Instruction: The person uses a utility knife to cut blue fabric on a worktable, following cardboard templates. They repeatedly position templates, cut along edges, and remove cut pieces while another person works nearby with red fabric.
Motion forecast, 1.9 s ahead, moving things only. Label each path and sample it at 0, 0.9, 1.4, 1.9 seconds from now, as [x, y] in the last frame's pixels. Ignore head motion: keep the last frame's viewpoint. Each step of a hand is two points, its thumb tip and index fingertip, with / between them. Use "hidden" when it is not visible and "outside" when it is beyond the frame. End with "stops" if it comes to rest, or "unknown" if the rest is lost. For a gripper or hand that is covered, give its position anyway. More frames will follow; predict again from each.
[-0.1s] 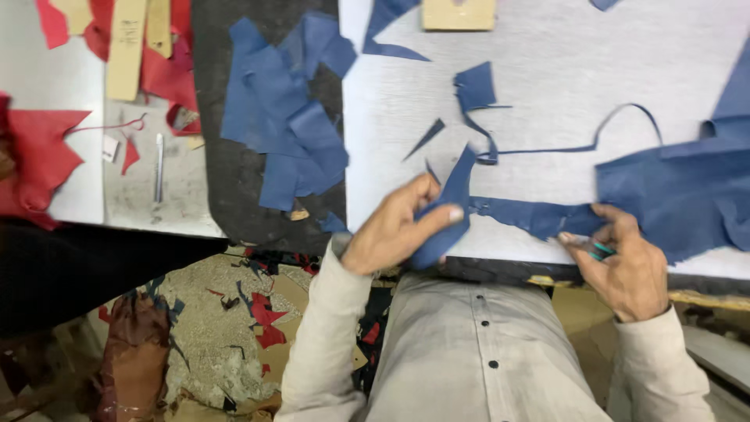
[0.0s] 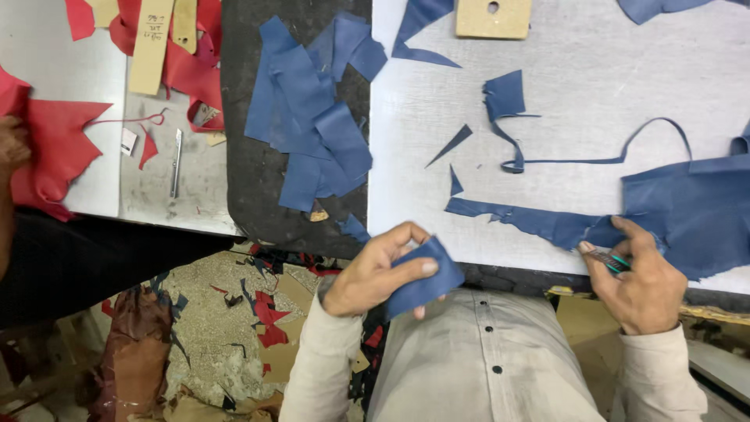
cut blue fabric piece: [422, 279] [322, 136] stops
teal utility knife: [609, 259] [583, 292] [650, 302] [627, 301]
left hand: [430, 256]/[435, 245] [420, 230]/[412, 200] [583, 249]/[593, 214] [581, 225]/[586, 218]
right hand: [584, 247]/[618, 223] [570, 268]/[596, 246] [637, 300]/[652, 282] [623, 322]/[639, 295]

